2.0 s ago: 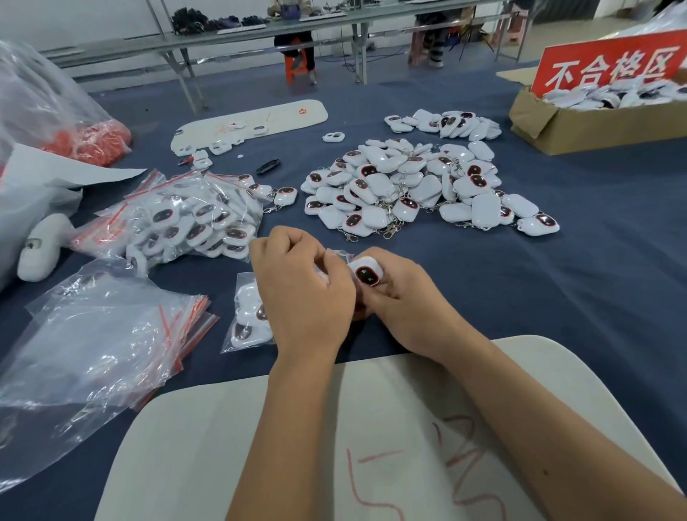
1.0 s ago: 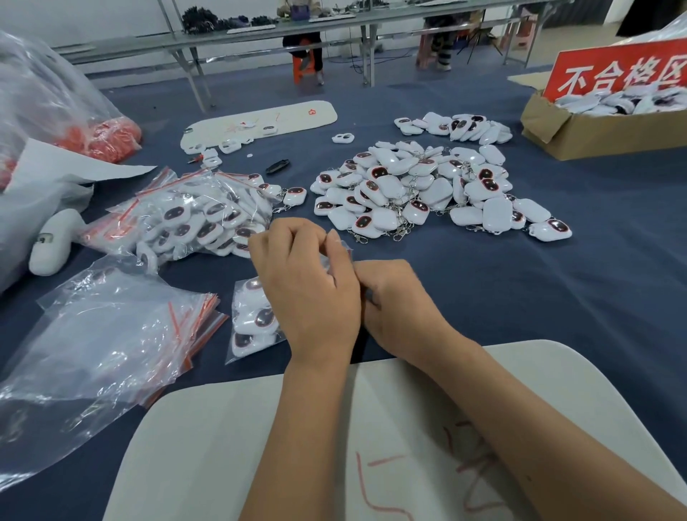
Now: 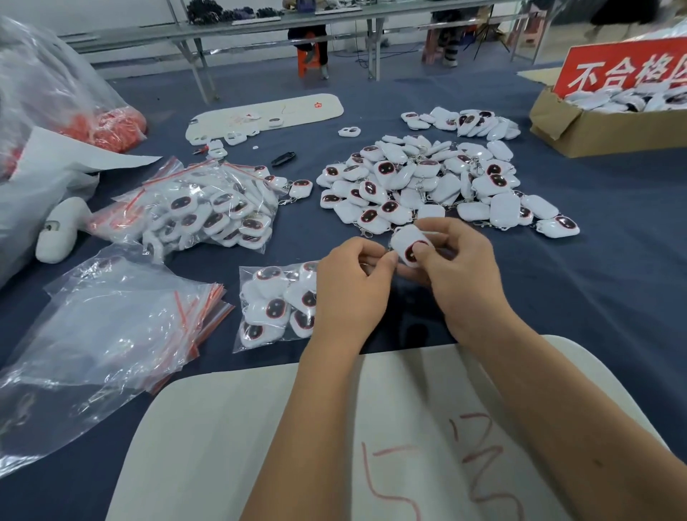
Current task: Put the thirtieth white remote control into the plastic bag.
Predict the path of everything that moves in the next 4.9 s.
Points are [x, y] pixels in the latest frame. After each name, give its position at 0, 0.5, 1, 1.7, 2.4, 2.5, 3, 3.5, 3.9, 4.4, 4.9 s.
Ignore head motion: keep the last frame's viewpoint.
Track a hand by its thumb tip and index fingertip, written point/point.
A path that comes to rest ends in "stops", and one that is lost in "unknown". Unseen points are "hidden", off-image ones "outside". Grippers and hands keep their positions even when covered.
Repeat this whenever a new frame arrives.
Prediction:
white remote control keychain: [411, 245] [412, 258] [402, 268] [402, 266] [404, 263] [404, 261] [402, 255] [408, 250] [400, 239] [367, 276] hidden
clear zip bag of remotes: [283, 304] [283, 304] [283, 304] [283, 304] [283, 304] [283, 304] [283, 304] [273, 306] [272, 304] [261, 305] [271, 304]
left hand: [390, 251]/[387, 257] [399, 260]/[398, 267] [396, 254]/[395, 269] [397, 253]/[396, 263] [397, 250]/[400, 251] [395, 248]/[399, 248] [359, 227]/[358, 231] [373, 269]/[345, 270] [346, 269]/[351, 288] [347, 238]/[340, 259] [342, 230]/[338, 255]
right hand: [419, 247]/[415, 229] [416, 252]/[421, 226] [411, 263]/[399, 236] [408, 259]/[402, 253] [408, 255]/[402, 250] [407, 253]/[402, 247] [403, 259]/[398, 241] [410, 250]/[407, 236] [398, 246]/[404, 242] [366, 291]/[363, 292] [363, 300]/[362, 315]

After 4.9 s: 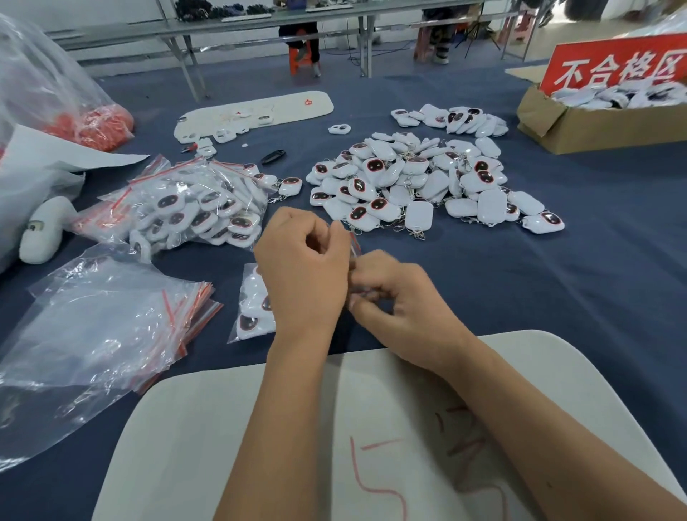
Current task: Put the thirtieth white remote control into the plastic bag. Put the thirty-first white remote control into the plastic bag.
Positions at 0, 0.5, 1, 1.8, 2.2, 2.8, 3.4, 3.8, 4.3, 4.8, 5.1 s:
clear zip bag of remotes: [258, 301] [377, 266] [383, 305] [391, 328] [395, 327] [397, 346] [397, 344] [398, 335] [402, 343] [403, 342] [401, 334]
left hand: [329, 226]/[326, 252] [344, 183]/[351, 208] [362, 226]/[377, 240] [367, 267]/[361, 275] [355, 270]/[356, 272] [374, 267]/[374, 275] [377, 264]/[374, 269] [372, 278]/[370, 268] [385, 264]/[380, 270] [382, 266]/[375, 268] [375, 269]/[368, 264]
right hand: [351, 296]/[349, 311] [369, 264]/[363, 244] [385, 243]/[368, 265] [397, 238]/[397, 257] [402, 243]/[405, 261] [381, 263]/[383, 267] [393, 251]/[386, 260] [401, 245]/[395, 255] [394, 249]/[388, 261] [396, 248]/[392, 261] [410, 238]/[406, 258]

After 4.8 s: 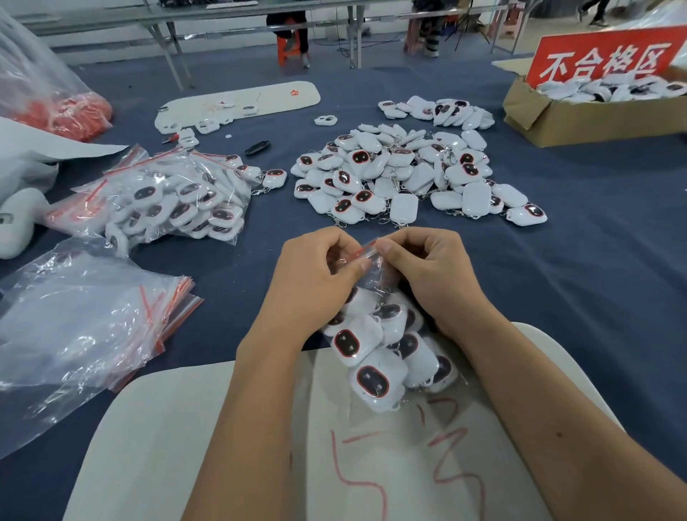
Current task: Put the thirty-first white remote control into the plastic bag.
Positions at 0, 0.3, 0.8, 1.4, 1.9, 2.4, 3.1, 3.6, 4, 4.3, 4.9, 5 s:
clear zip bag of remotes: [384, 335] [383, 327] [383, 326] [383, 337] [385, 334] [385, 325] [386, 317] [386, 312] [386, 313] [388, 319] [389, 325] [390, 315]
left hand: [366, 258]/[358, 261] [358, 262]/[351, 256] [352, 281]/[341, 256] [359, 258]/[360, 262] [362, 252]/[362, 261] [353, 256]/[354, 265] [339, 257]/[343, 260] [327, 255]/[329, 261] [340, 258]/[344, 262] [349, 256]/[349, 263] [363, 260]/[358, 270] [355, 253]/[354, 262]
right hand: [380, 241]/[375, 254] [394, 230]/[390, 251] [382, 240]/[381, 257] [368, 253]/[367, 260] [379, 242]/[377, 251] [380, 243]/[384, 259] [386, 236]/[388, 250] [395, 231]/[396, 248] [392, 233]/[393, 251] [383, 237]/[387, 256] [383, 231]/[377, 253] [400, 219]/[393, 242]

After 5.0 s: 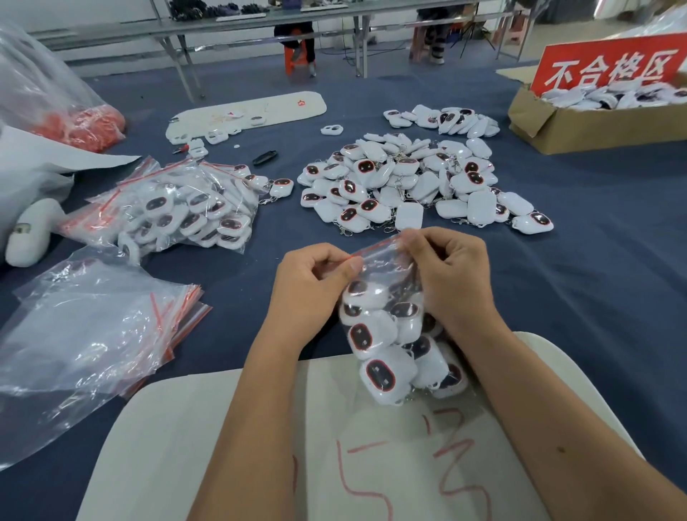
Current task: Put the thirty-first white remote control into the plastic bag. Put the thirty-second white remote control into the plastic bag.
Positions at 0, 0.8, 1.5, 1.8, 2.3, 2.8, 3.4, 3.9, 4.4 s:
clear zip bag of remotes: [395, 324] [203, 178] [95, 221] [113, 221] stops
clear zip bag with red seal: hidden hidden [170, 314] [270, 276] [388, 274] [341, 258] [355, 289] [340, 258] [341, 260]
left hand: [360, 262]/[359, 271] [210, 169]/[178, 184] [157, 200]/[160, 230] [258, 179]/[269, 221] [368, 250]/[355, 242] [271, 237]/[273, 276] [357, 247]/[343, 275] [393, 272]/[358, 277] [347, 264]/[341, 293]
right hand: [405, 229]/[397, 251] [239, 208]/[266, 198] [191, 313]/[186, 331] [273, 253]/[268, 264] [394, 236]/[395, 258] [391, 242]/[397, 256] [355, 274]/[393, 287] [378, 244]/[379, 270] [372, 251]/[376, 271]

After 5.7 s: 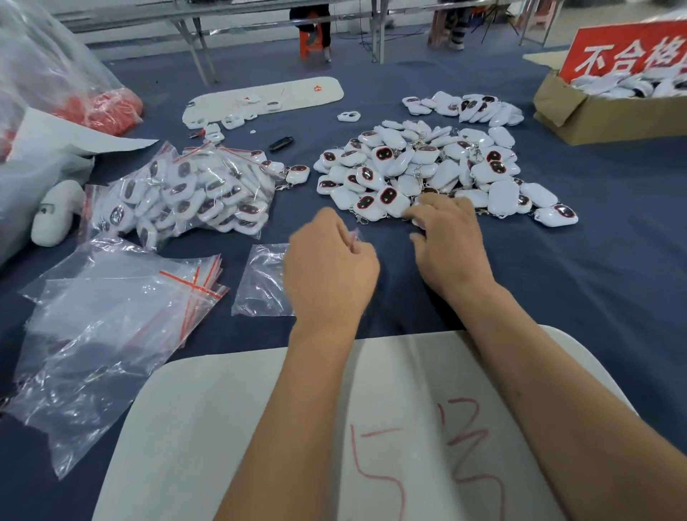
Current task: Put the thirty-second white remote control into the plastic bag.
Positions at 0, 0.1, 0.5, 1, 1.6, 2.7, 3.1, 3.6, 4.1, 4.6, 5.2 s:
clear zip bag with red seal: [277, 279] [282, 274] [298, 277] [298, 277] [298, 277] [279, 271] [275, 261] [280, 255] [274, 279] [285, 274] [288, 278]
white remote control keychain: [421, 218] [432, 219] [394, 236] [383, 245] [403, 243] [402, 236] [377, 255] [345, 259] [311, 263] [277, 267] [277, 267]
white remote control keychain: [393, 201] [393, 201] [393, 201] [393, 201] [393, 201] [393, 201] [393, 201] [393, 201] [393, 201] [388, 223] [393, 225]
left hand: [354, 235]/[346, 246] [382, 224]/[363, 251] [383, 226]/[385, 237] [371, 236]/[379, 243] [372, 227]/[380, 250] [348, 251]/[345, 254] [345, 238]/[346, 242] [362, 227]/[357, 238] [345, 216]/[335, 233] [363, 246]/[360, 260] [372, 225]/[375, 224]
right hand: [424, 234]/[406, 210] [441, 228]/[423, 204] [395, 241]/[407, 240] [387, 257]/[383, 241] [408, 231]/[401, 236] [403, 238]/[399, 218] [386, 247]/[375, 251] [386, 265]/[364, 243] [409, 215]/[393, 207] [385, 237]/[376, 211] [389, 244]/[392, 262]

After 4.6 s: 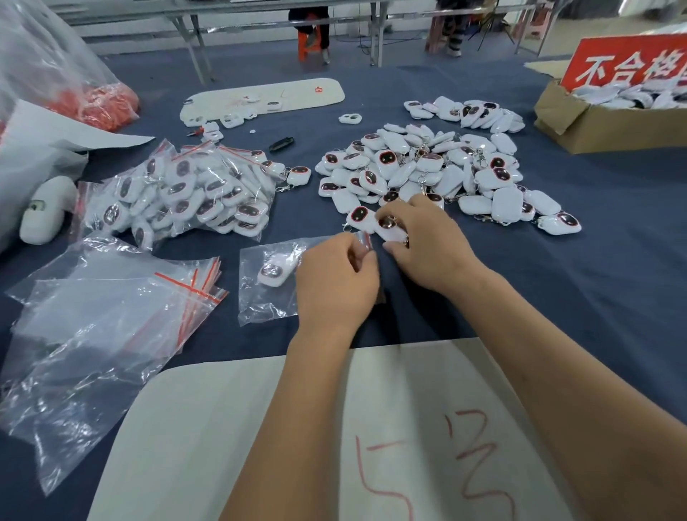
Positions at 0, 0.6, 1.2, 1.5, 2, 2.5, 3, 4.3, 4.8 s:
white remote control keychain: [392, 228] [399, 231] [390, 254] [387, 253] [396, 253] [403, 246] [404, 244] hidden [300, 278]
left hand: [367, 251]/[363, 265] [377, 230]/[381, 229] [384, 247]/[384, 233] [382, 246]/[380, 227] [391, 245]/[387, 231] [352, 234]/[362, 244] [377, 268]/[353, 261] [361, 241]/[362, 244] [377, 251]/[373, 263]
right hand: [389, 242]/[379, 215] [394, 250]/[397, 268] [397, 246]/[385, 248] [397, 247]/[383, 247] [402, 244]/[392, 252] [408, 239]/[398, 245] [400, 255]/[398, 237] [379, 274]/[374, 275] [395, 230]/[370, 209]

